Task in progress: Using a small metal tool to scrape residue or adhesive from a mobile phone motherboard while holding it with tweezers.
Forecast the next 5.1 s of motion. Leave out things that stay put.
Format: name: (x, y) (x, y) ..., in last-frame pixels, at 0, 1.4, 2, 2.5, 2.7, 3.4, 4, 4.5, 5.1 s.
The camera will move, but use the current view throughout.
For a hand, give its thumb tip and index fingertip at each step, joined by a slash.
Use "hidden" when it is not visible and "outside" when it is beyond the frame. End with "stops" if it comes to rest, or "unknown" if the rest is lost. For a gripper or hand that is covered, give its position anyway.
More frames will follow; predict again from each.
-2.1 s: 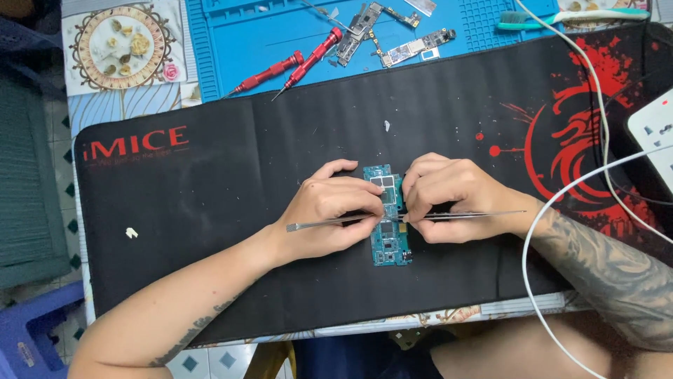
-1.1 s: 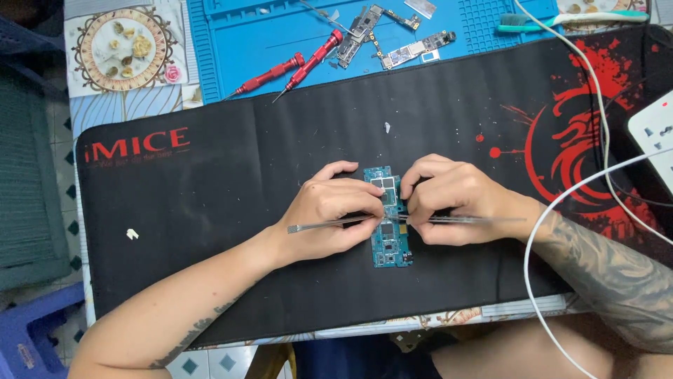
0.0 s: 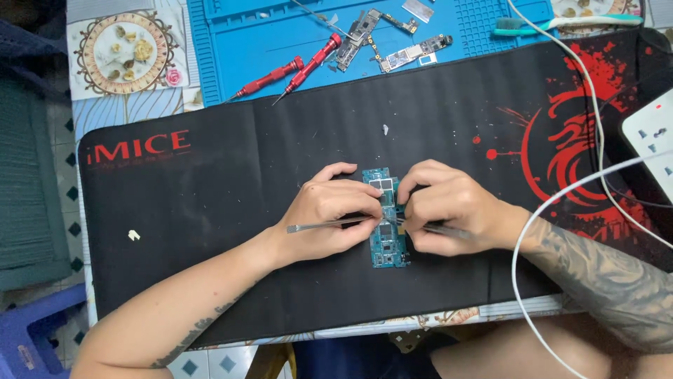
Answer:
perforated metal tweezers: (440, 230) (459, 214) (457, 218) (457, 220) (457, 221) (458, 217) (463, 209) (458, 213) (485, 171)
right hand: (405, 228)/(416, 239) (410, 217)/(415, 224) (410, 221)/(413, 228) (410, 223)/(414, 230) (409, 225)/(414, 233) (407, 220)/(415, 230) (411, 214)/(416, 222) (408, 218)/(412, 226) (424, 171)/(434, 175)

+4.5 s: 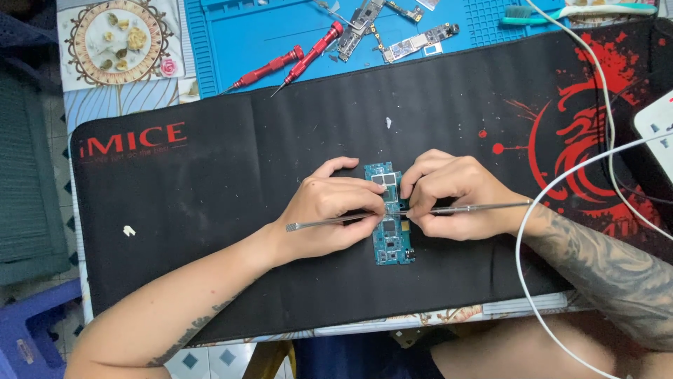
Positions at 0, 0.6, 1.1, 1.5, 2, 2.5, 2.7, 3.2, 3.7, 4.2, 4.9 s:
perforated metal tweezers: (463, 208) (492, 165) (481, 118) (499, 117) (463, 201) (462, 203) (463, 203) (466, 205) stops
right hand: (411, 214)/(415, 222) (428, 165)/(438, 169) (438, 101)/(441, 95) (455, 97)/(450, 98) (406, 212)/(424, 212) (402, 210)/(429, 213) stops

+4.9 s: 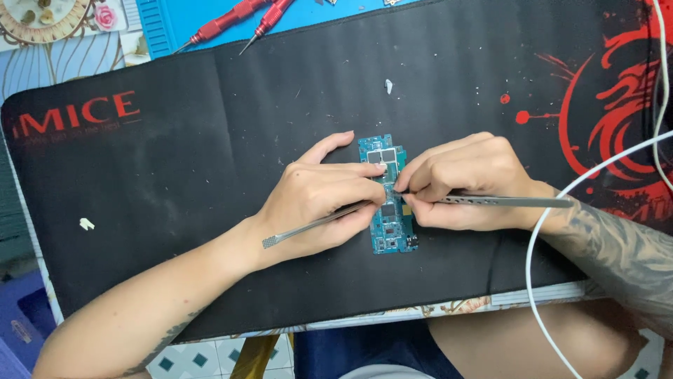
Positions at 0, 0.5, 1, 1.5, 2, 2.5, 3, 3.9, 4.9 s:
blue-green phone motherboard: (388, 195) (388, 195) (388, 195) (388, 195) (390, 196) (360, 195) (378, 189) (384, 193) (384, 193)
thin metal scraper tool: (320, 221) (320, 222) (321, 221) (322, 221) (313, 203) (278, 166) (290, 198) (327, 205) (320, 212)
perforated metal tweezers: (485, 200) (482, 212) (483, 213) (483, 213) (467, 189) (422, 204) (430, 185) (481, 158) (477, 210)
left hand: (372, 194)/(374, 209) (372, 191)/(374, 208) (373, 191)/(374, 209) (373, 192)/(375, 208) (369, 183)/(375, 190) (342, 152)/(340, 145) (356, 187)/(365, 187) (377, 194)/(395, 194) (370, 209)/(379, 216)
right hand: (400, 197)/(439, 203) (398, 200)/(435, 208) (398, 202)/(438, 208) (399, 200)/(439, 211) (415, 181)/(414, 170) (398, 216)/(390, 214) (387, 210)/(386, 186) (434, 133)/(411, 121) (409, 207)/(422, 221)

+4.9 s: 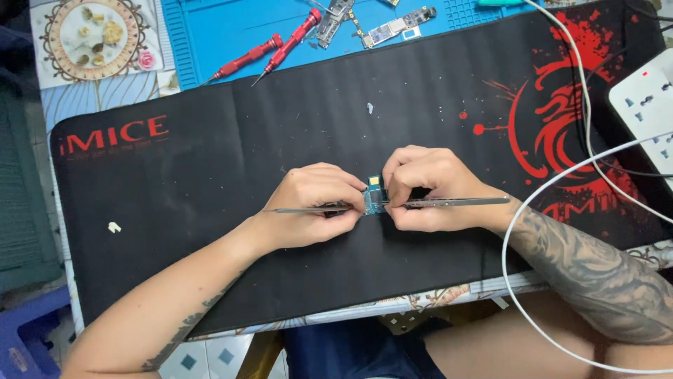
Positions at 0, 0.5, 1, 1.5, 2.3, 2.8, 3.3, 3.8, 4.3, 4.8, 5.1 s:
perforated metal tweezers: (445, 202) (440, 202) (435, 213) (433, 219) (433, 219) (434, 216) (436, 214) (434, 215) (434, 215) (434, 218) (439, 216)

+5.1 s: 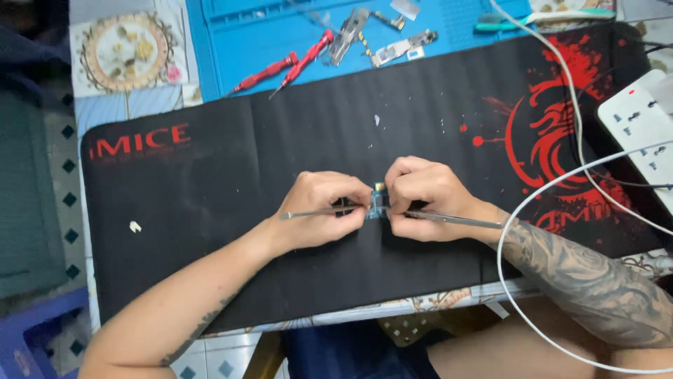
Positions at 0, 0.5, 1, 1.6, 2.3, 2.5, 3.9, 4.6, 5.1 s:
perforated metal tweezers: (442, 218) hidden hidden (435, 170) (432, 190) stops
right hand: (389, 206)/(402, 218) (425, 334)/(429, 324) outside (380, 193)/(402, 188) (385, 202)/(396, 207) stops

